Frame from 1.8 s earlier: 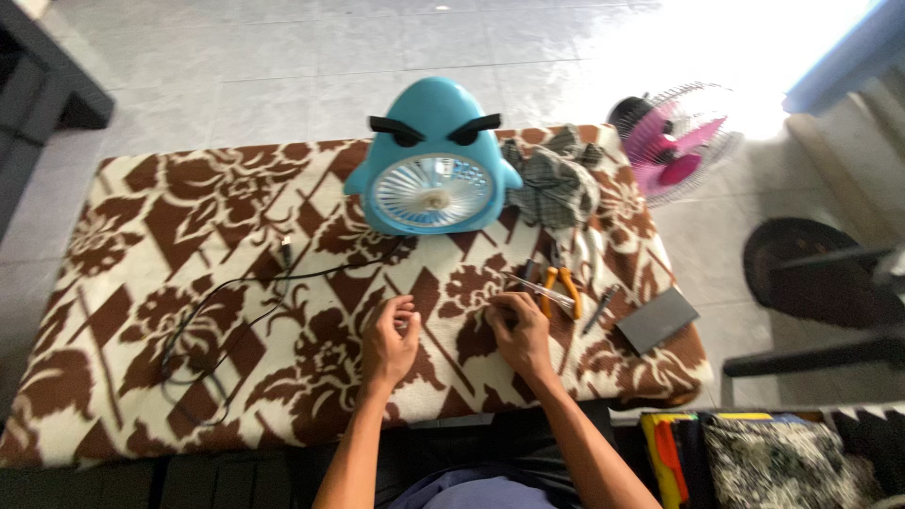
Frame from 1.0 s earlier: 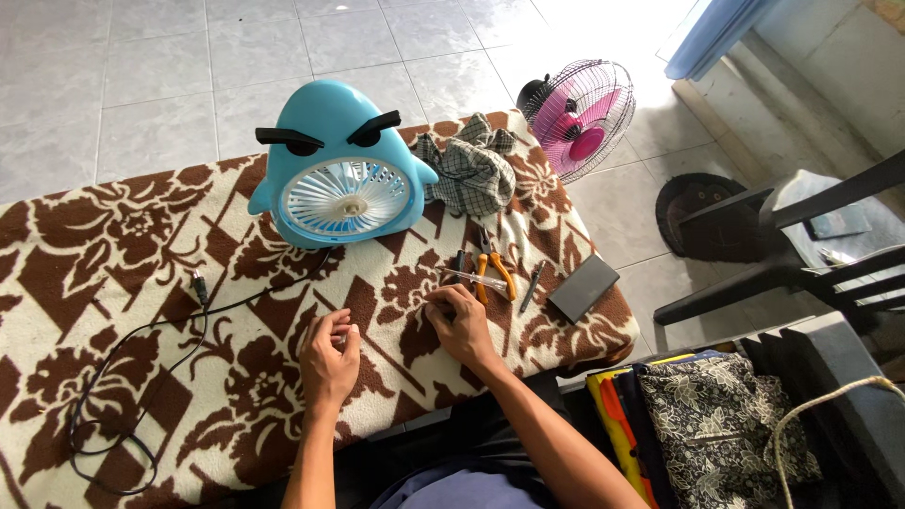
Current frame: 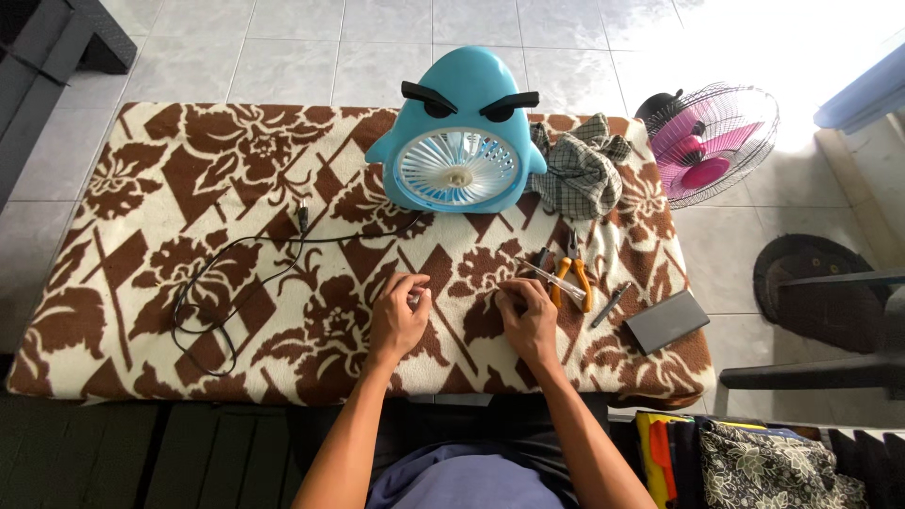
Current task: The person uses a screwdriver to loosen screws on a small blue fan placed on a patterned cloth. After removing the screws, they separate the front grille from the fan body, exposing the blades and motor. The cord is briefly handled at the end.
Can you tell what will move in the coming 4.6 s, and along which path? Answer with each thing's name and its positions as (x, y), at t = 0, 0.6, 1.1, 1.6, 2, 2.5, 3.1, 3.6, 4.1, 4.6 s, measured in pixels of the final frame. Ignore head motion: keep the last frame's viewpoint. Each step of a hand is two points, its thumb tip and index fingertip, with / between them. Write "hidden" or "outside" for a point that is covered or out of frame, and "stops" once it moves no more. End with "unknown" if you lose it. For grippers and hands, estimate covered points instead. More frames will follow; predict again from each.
small blue penguin-shaped fan: (460, 139) (460, 139) (461, 140) (442, 223) (454, 225) (479, 231) (467, 233) (436, 218) (446, 232) (445, 237)
left hand: (425, 292)/(426, 279) (401, 209)/(368, 191) (401, 172)/(387, 160) (382, 230)/(360, 243) (417, 224)/(382, 229) (430, 246)/(423, 251) (380, 252)/(392, 251) (367, 232)/(402, 220) (451, 264)/(371, 211) (463, 271)/(388, 220)
right hand: (501, 296)/(503, 284) (514, 213)/(547, 184) (522, 181)/(542, 160) (507, 241)/(522, 226) (441, 288)/(485, 230) (420, 319)/(486, 232) (461, 286)/(488, 209) (469, 289)/(488, 214) (505, 279)/(486, 267) (506, 270)/(510, 280)

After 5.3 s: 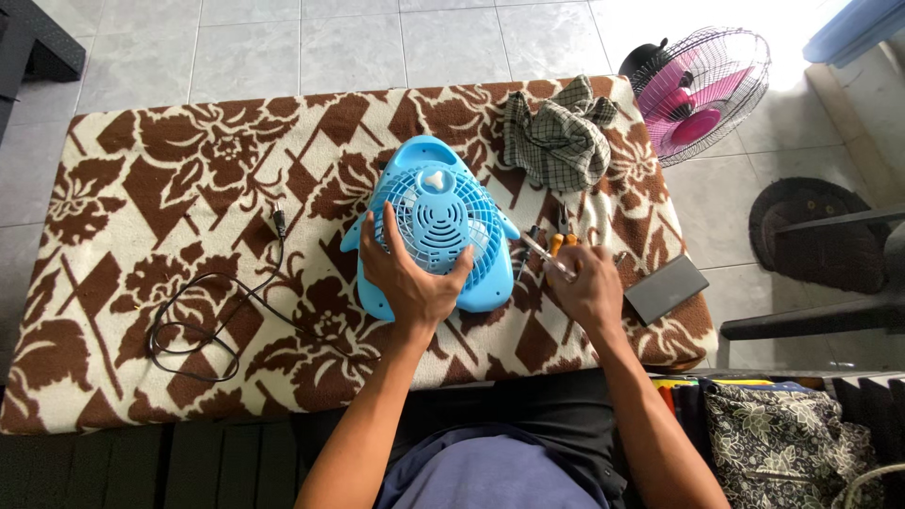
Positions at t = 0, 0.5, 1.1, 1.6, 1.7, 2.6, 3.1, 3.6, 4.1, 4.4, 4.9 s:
small blue penguin-shaped fan: (431, 229) (439, 223) (441, 222) (440, 221) (440, 221) (439, 226) (441, 219) stops
clear-handled screwdriver: (547, 256) (582, 270) (540, 271) (536, 281) (534, 281) (528, 272) (526, 280) (521, 268) hidden hidden hidden
left hand: (466, 250)/(383, 208) (473, 268)/(411, 191) (484, 267)/(426, 192) (485, 266)/(426, 193) (484, 267)/(426, 194) (484, 266)/(426, 192) stops
right hand: (552, 266)/(566, 253) (577, 270)/(584, 251) (530, 282)/(531, 260) (523, 294)/(522, 275) (525, 295)/(523, 278) (511, 277)/(511, 255) (504, 288)/(513, 270) (501, 280)/(506, 266) (520, 262)/(511, 276) (505, 262)/(505, 281) (516, 253)/(499, 265)

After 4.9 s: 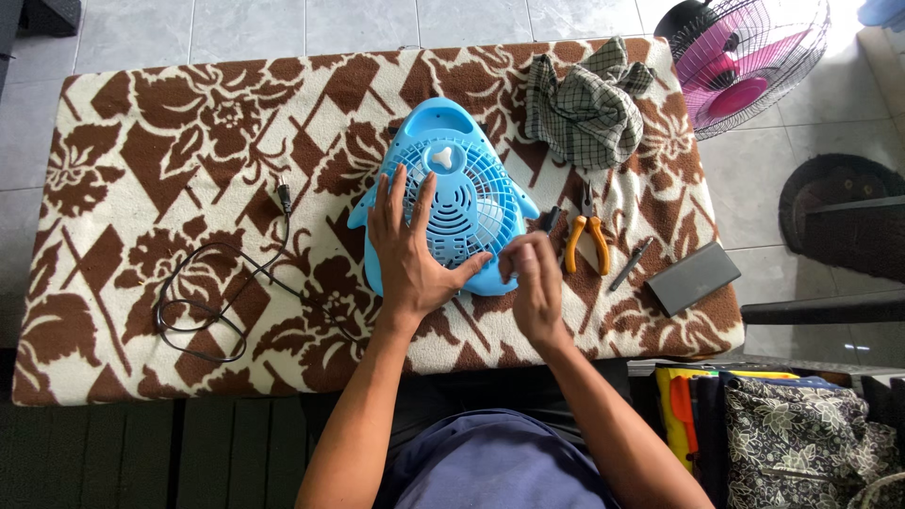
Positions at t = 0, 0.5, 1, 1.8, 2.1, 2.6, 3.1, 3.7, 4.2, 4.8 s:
clear-handled screwdriver: hidden (521, 270) (524, 265) (525, 270) (526, 277) (538, 261) (532, 262) (530, 263) (528, 263) (529, 277)
right hand: (526, 247)/(506, 258) (495, 271)/(493, 262) (512, 264)/(515, 246) (533, 264)/(519, 255) (507, 279)/(509, 263) (515, 262)/(534, 238) (521, 263)/(520, 248) (542, 253)/(536, 272) (509, 257)/(517, 254) (502, 271)/(507, 258)

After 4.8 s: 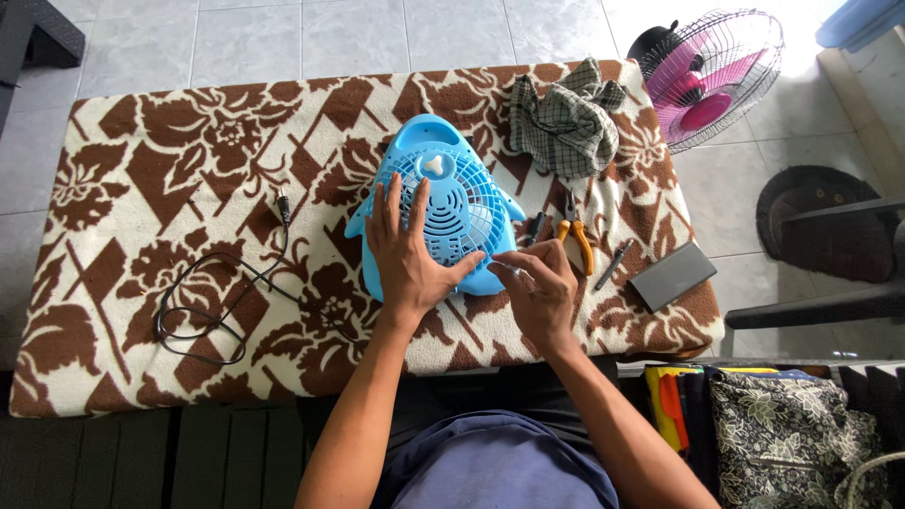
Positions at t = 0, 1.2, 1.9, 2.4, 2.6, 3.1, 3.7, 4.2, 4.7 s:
right hand: (493, 268)/(497, 255) (508, 259)/(508, 248) (508, 266)/(499, 256) (496, 266)/(493, 255) (516, 253)/(504, 247) (512, 254)/(497, 244) (502, 264)/(501, 252) (496, 265)/(496, 249) (504, 259)/(502, 244)

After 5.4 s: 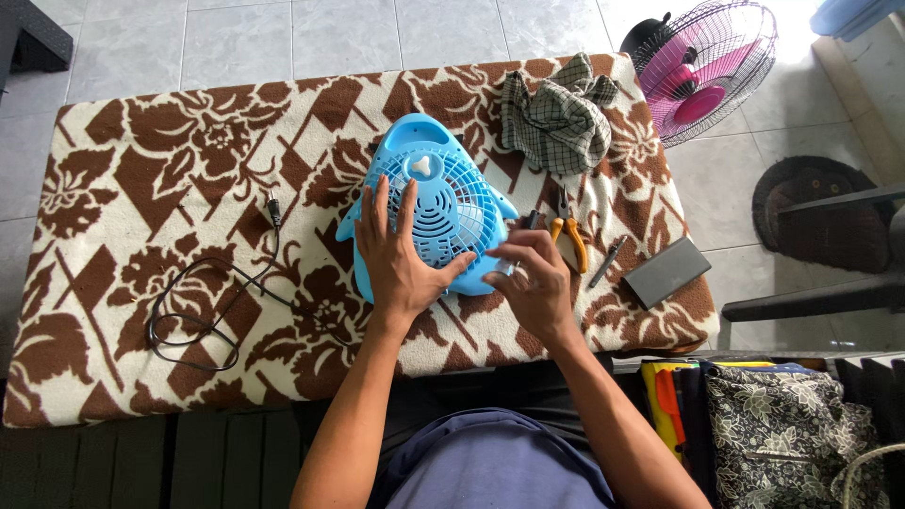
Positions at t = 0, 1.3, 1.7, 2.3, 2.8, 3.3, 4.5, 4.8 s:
left hand: (472, 257)/(410, 183) (472, 257)/(410, 180) (472, 257)/(410, 181) (474, 257)/(411, 181) (473, 259)/(410, 181) (459, 274)/(371, 179) (470, 279)/(410, 179) (472, 288)/(412, 180)
right hand: (491, 268)/(492, 254) (490, 263)/(484, 246) (488, 266)/(488, 245) (509, 254)/(495, 237) (498, 263)/(494, 246) (521, 246)/(513, 231) (490, 254)/(495, 242) (494, 256)/(489, 251)

